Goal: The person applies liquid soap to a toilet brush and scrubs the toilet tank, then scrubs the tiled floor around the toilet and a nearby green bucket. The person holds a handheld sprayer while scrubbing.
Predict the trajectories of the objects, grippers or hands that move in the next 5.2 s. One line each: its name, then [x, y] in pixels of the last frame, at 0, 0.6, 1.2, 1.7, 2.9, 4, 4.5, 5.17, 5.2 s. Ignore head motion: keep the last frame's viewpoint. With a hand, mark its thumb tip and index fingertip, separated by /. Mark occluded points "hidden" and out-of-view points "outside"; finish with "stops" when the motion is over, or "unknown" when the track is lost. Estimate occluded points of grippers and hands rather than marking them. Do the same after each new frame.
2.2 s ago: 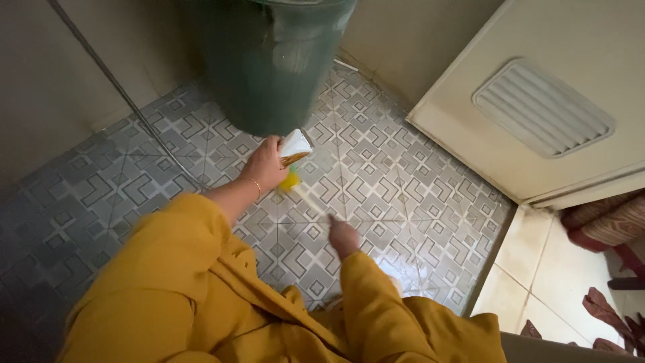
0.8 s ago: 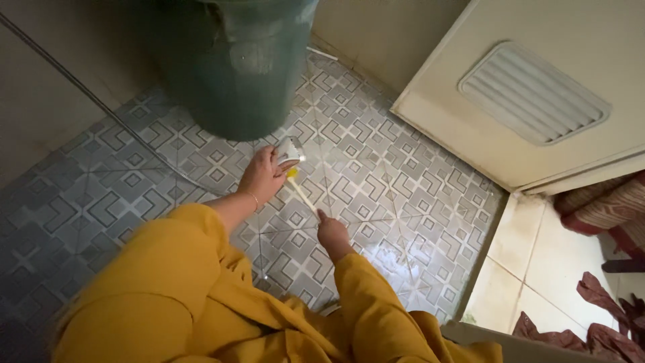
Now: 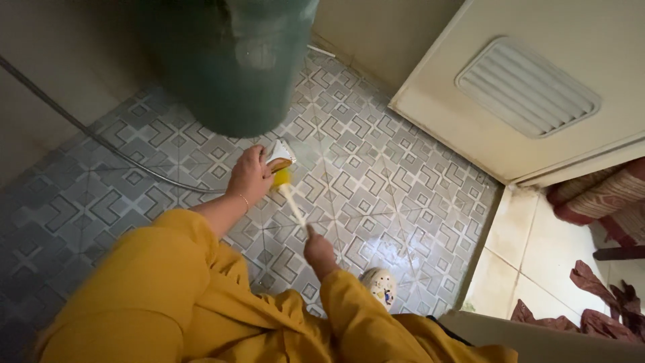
chrome handheld shower sprayer: [278, 156] [263, 174] [272, 177] [275, 175] [302, 167] [282, 154] [271, 138] [281, 128] [282, 126]
green and yellow toilet brush: [285, 190] [356, 200] [345, 204] [282, 218] [375, 217] [277, 214] [365, 181] [368, 136] [370, 135]
left hand: [269, 177]/[263, 151] [250, 185]/[251, 168] [257, 193]/[260, 172] [261, 188]/[263, 168] [290, 183]/[289, 160] [274, 176]/[268, 150] [272, 160]/[256, 133] [287, 145]/[268, 127] [287, 144]/[268, 126]
right hand: [310, 240]/[307, 225] [355, 257]/[354, 254] [348, 269]/[355, 256] [319, 268]/[319, 256] [360, 271]/[363, 266] [313, 268]/[313, 259] [368, 223]/[373, 222] [368, 178]/[372, 180] [369, 176]/[375, 178]

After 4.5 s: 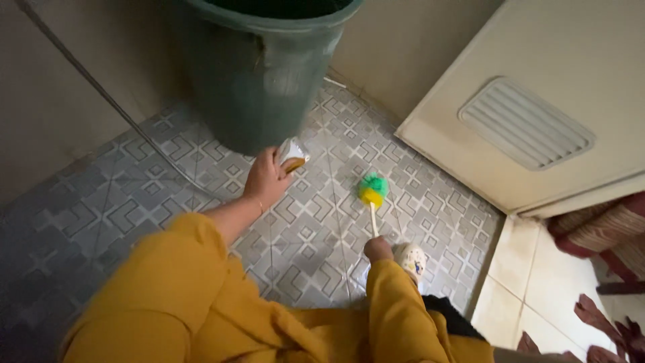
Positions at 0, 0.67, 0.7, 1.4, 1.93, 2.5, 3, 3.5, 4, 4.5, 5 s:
chrome handheld shower sprayer: [290, 156] [297, 148] [298, 147] [304, 132] [320, 125] [326, 109] [334, 98] [327, 96] [325, 100] [328, 98] [332, 101]
green and yellow toilet brush: [372, 204] [375, 160] [377, 160] [378, 146] [363, 157] [334, 175] [364, 135] [378, 126] [342, 115] [339, 138] [368, 159]
left hand: [290, 177]/[277, 151] [301, 164]/[285, 147] [302, 163]/[285, 146] [311, 153]/[292, 133] [327, 145]/[307, 124] [334, 128]/[315, 108] [342, 113]/[321, 99] [338, 109]/[316, 97] [338, 110]/[314, 99] [339, 110]/[317, 100] [340, 116]/[319, 101]
right hand: [374, 246]/[378, 245] [375, 201]/[379, 203] [376, 199]/[381, 201] [397, 173]/[398, 165] [398, 182]/[393, 174] [389, 189]/[376, 180] [387, 164]/[386, 159] [394, 156]/[397, 151] [369, 145]/[366, 138] [375, 168]/[370, 161] [406, 184]/[402, 178]

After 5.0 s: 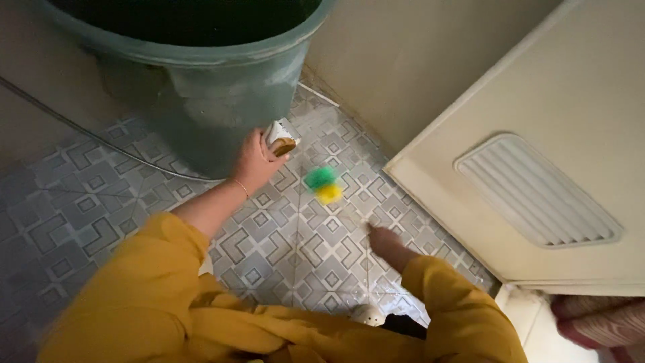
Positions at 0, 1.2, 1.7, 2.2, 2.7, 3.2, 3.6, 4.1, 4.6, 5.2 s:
chrome handheld shower sprayer: [279, 138] [298, 131] [301, 122] [311, 119] [326, 115] [315, 120] [309, 121] [311, 117] [320, 115] [297, 122]
green and yellow toilet brush: [335, 199] [372, 161] [372, 63] [361, 136] [370, 132] [365, 109] [357, 99] [356, 127] [359, 142] [357, 137]
left hand: [286, 158]/[264, 136] [306, 147]/[283, 128] [309, 139]/[285, 122] [320, 136]/[296, 117] [336, 135]/[313, 114] [324, 135]/[302, 116] [316, 136]/[296, 119] [320, 133]/[297, 114] [332, 133]/[307, 112] [304, 138]/[282, 118]
right hand: [372, 236]/[371, 226] [382, 200]/[387, 193] [392, 139]/[396, 138] [384, 179]/[388, 175] [391, 173]/[396, 177] [387, 163]/[394, 168] [382, 156]/[384, 161] [377, 169]/[378, 172] [378, 174]/[381, 187] [377, 172]/[384, 178]

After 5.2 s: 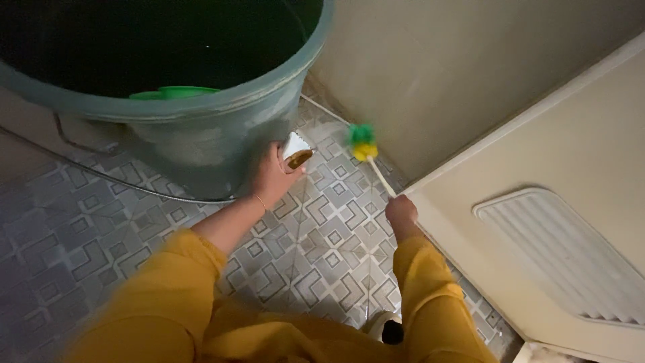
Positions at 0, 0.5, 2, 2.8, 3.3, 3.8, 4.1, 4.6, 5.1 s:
chrome handheld shower sprayer: [295, 151] [284, 162] [241, 194] [288, 211] [274, 213] [269, 235] [273, 239] [255, 212] [255, 203]
green and yellow toilet brush: [369, 158] [320, 180] [299, 233] [342, 234] [289, 233] [312, 189] [310, 175] [315, 204] [370, 227]
left hand: [302, 170]/[280, 146] [287, 180]/[269, 157] [240, 220]/[223, 192] [279, 233]/[276, 205] [265, 237]/[258, 209] [261, 260]/[257, 227] [265, 263]/[263, 230] [253, 239]/[240, 209] [237, 223]/[237, 201]
right hand: [389, 198]/[396, 205] [357, 223]/[359, 211] [335, 298]/[340, 282] [352, 299]/[359, 285] [318, 295]/[319, 289] [306, 226]/[302, 228] [315, 206]/[313, 214] [320, 255]/[325, 243] [366, 276]/[378, 267]

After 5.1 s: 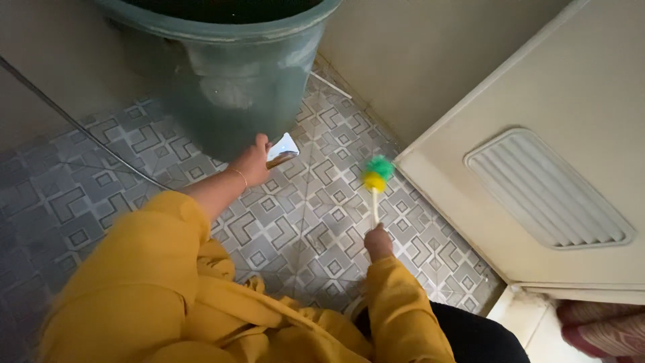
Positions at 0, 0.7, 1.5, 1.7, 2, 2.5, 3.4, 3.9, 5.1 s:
chrome handheld shower sprayer: [281, 150] [292, 151] [310, 157] [309, 147] [324, 151] [338, 125] [357, 84] [355, 76] [363, 77]
green and yellow toilet brush: [374, 190] [375, 194] [382, 206] [308, 200] [340, 198] [301, 201] [394, 118] [394, 139] [409, 87]
left hand: [265, 167]/[265, 148] [277, 171]/[284, 149] [293, 173]/[298, 152] [291, 163]/[297, 142] [303, 163]/[312, 145] [327, 149]/[324, 122] [357, 109]/[343, 82] [357, 104]/[342, 76] [365, 102]/[348, 75]
right hand: [372, 232]/[382, 226] [375, 245]/[385, 233] [374, 255]/[378, 253] [330, 256]/[332, 247] [355, 253]/[354, 243] [328, 248]/[332, 236] [418, 156]/[414, 147] [418, 172]/[414, 163] [425, 154]/[429, 141]

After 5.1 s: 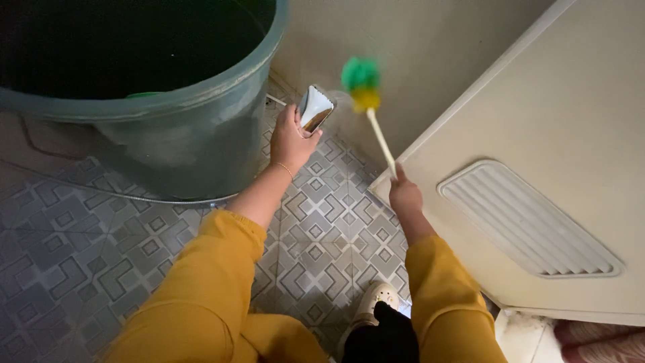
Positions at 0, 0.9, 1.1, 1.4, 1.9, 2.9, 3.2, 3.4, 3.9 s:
chrome handheld shower sprayer: [313, 110] [305, 111] [302, 111] [299, 112] [298, 115] [292, 146] [291, 149] [292, 150] [250, 164]
green and yellow toilet brush: [370, 111] [363, 163] [356, 120] [367, 82] [350, 100] [315, 195] [358, 185] [298, 202] [352, 206]
left hand: [320, 136]/[298, 109] [312, 135]/[288, 111] [309, 136]/[284, 109] [306, 138]/[282, 111] [304, 140]/[281, 113] [290, 170]/[278, 151] [282, 168]/[274, 153] [284, 171]/[276, 154] [242, 195]/[228, 171]
right hand: [393, 179]/[397, 164] [387, 197]/[390, 187] [387, 172]/[389, 165] [390, 160]/[392, 143] [381, 159]/[384, 159] [361, 232]/[357, 217] [374, 220]/[376, 211] [332, 245]/[332, 233] [360, 254]/[368, 239]

